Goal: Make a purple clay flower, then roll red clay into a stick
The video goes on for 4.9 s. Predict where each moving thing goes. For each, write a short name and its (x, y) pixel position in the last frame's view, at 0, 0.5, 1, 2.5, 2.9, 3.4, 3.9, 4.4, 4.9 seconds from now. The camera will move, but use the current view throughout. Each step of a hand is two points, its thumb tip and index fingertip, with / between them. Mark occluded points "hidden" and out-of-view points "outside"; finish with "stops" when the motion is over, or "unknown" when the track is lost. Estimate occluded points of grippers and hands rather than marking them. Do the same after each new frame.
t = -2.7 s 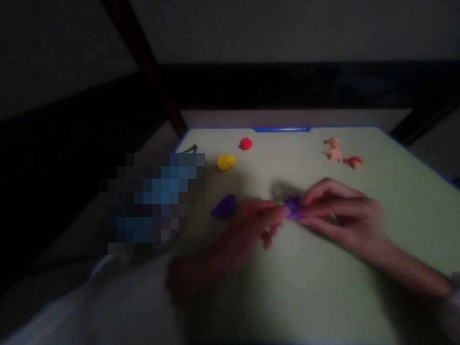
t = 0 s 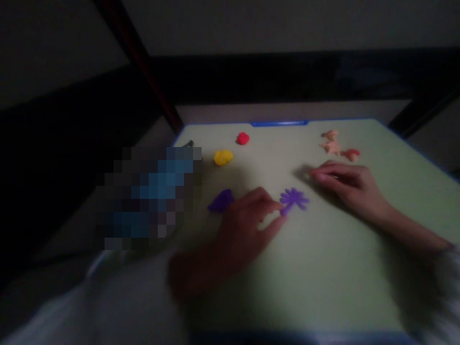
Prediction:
purple clay petal: (285, 211) (297, 209) (291, 208) (289, 204) stops
left hand: (285, 217)/(283, 215) (297, 215)/(294, 216) (293, 212)/(290, 213) (291, 211)/(293, 214) (294, 211)/(293, 212) (296, 213)/(293, 213) (294, 219)/(296, 221) (295, 212)/(296, 213) (294, 210)/(293, 211)
right hand: (315, 177)/(310, 177) (318, 200)/(305, 197) (319, 224)/(295, 204) (317, 227)/(293, 203) (316, 226)/(292, 204) (314, 227)/(292, 203) (320, 223)/(295, 197) (318, 224)/(292, 198) (315, 227)/(291, 201)

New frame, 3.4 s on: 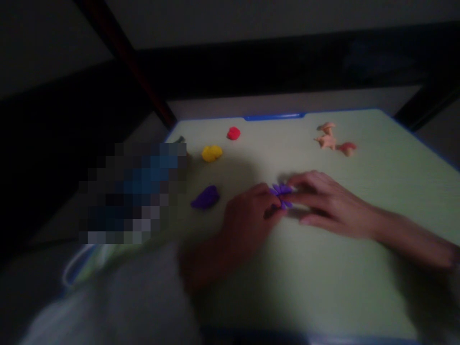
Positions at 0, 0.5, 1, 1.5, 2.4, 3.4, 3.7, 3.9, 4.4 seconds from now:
purple clay lump: (206, 197) (206, 197) (206, 197) (206, 197) (206, 197) hidden hidden hidden (239, 209)
left hand: (283, 211)/(281, 211) (280, 217)/(282, 219) (282, 210)/(284, 211) (281, 208)/(281, 209) (282, 211)/(279, 208) (233, 188)/(226, 175) (226, 195)/(218, 190) (222, 198)/(217, 198) (267, 225)/(253, 190)
right hand: (299, 227)/(278, 201) (303, 222)/(281, 195) (302, 224)/(279, 196) (299, 226)/(278, 199) (311, 216)/(287, 184) (303, 226)/(282, 184) (307, 220)/(287, 176) (317, 199)/(301, 166) (263, 207)/(278, 222)

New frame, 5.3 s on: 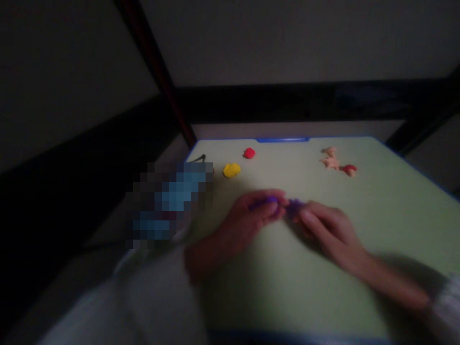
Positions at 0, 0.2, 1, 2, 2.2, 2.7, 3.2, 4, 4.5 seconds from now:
purple clay lump: (265, 203) hidden hidden (286, 222) (289, 221) (280, 225) (284, 227) (284, 230) (281, 225)
right hand: (300, 215)/(307, 236) (298, 217)/(306, 236) (290, 226)/(289, 214) (293, 233)/(278, 218) (285, 234)/(275, 214) (299, 232)/(285, 216) (305, 228)/(297, 227) (299, 227)/(304, 237) (309, 228)/(297, 224)

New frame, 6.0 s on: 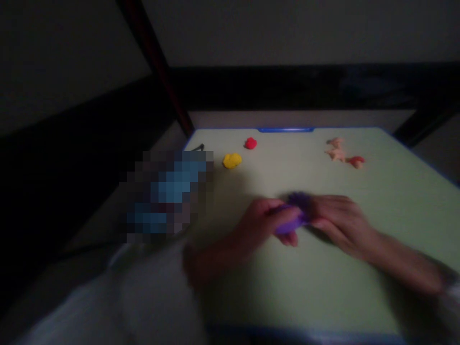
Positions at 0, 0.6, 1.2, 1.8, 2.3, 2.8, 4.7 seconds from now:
purple clay lump: (290, 221) (286, 213) (276, 209) (267, 198) (245, 183) (243, 190) (243, 190)
small purple clay bit: hidden hidden (295, 221) (301, 212) (314, 191) hidden hidden
left hand: (300, 211)/(297, 228) (301, 218)/(299, 217) (293, 224)/(290, 216) (283, 205)/(280, 199) (244, 184)/(246, 181) (251, 183)/(247, 166) (289, 208)/(283, 220)
right hand: (314, 226)/(312, 228) (312, 227)/(302, 224) (300, 224)/(297, 225) (305, 209)/(308, 226) (316, 194)/(316, 192) (325, 181)/(322, 190) (311, 190)/(307, 206)

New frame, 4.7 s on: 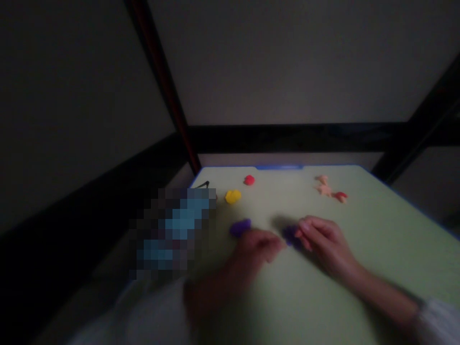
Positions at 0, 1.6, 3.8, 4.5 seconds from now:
left hand: (282, 242)/(279, 254) (283, 240)/(281, 236) (278, 238)/(273, 250) (273, 232)/(273, 251)
right hand: (298, 225)/(297, 240) (295, 228)/(300, 247) (291, 235)/(297, 248) (290, 235)/(297, 249)

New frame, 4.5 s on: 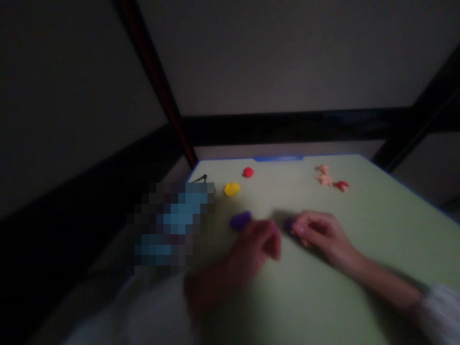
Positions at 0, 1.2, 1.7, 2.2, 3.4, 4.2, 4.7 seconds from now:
left hand: (275, 223)/(275, 242) (277, 222)/(278, 234) (278, 225)/(285, 225) (278, 230)/(279, 240) (275, 222)/(277, 230) (278, 227)/(279, 233) (280, 225)/(283, 227)

